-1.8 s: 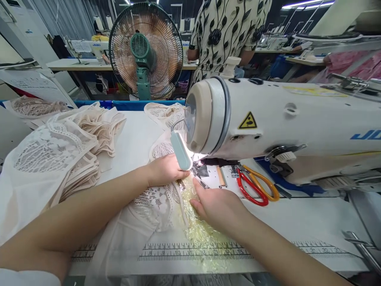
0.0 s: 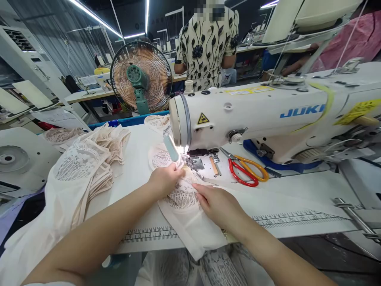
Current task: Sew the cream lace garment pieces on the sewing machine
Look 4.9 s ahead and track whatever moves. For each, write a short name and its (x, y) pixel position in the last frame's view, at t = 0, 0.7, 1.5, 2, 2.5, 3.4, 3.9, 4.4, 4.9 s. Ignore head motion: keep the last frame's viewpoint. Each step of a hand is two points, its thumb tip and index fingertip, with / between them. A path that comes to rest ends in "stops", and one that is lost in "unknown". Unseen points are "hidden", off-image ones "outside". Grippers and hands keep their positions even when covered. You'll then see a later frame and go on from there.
cream lace bra piece: (180, 195) (183, 193) (182, 189) (180, 184) (181, 179) (179, 172) (176, 171) (177, 164) (174, 162)
left hand: (172, 179)/(180, 175) (178, 175)/(187, 169) (178, 170)/(184, 164) (171, 173)/(176, 171) (176, 189)/(174, 162) (171, 169)/(170, 154) (187, 200)/(182, 179) (185, 188)/(181, 170) (192, 199)/(198, 191)
right hand: (201, 193)/(192, 186) (203, 188)/(193, 179) (199, 184)/(192, 176) (211, 200)/(196, 191) (209, 193)/(195, 182) (200, 189)/(194, 187) (203, 214)/(196, 207) (205, 211)/(197, 205) (213, 202)/(203, 197)

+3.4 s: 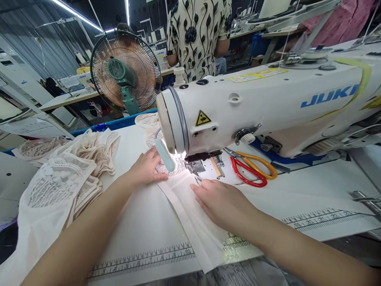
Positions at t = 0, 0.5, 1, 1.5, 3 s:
cream lace bra piece: (177, 179) (174, 178) (174, 170) (170, 169) (160, 153)
left hand: (167, 176)/(165, 158) (189, 212)/(181, 186) (185, 198)/(180, 175) (195, 212)/(200, 200) (181, 186)/(190, 184)
right hand: (202, 198)/(196, 195) (209, 230)/(200, 221) (212, 226)/(201, 219) (220, 214)/(208, 208) (211, 196)/(193, 180)

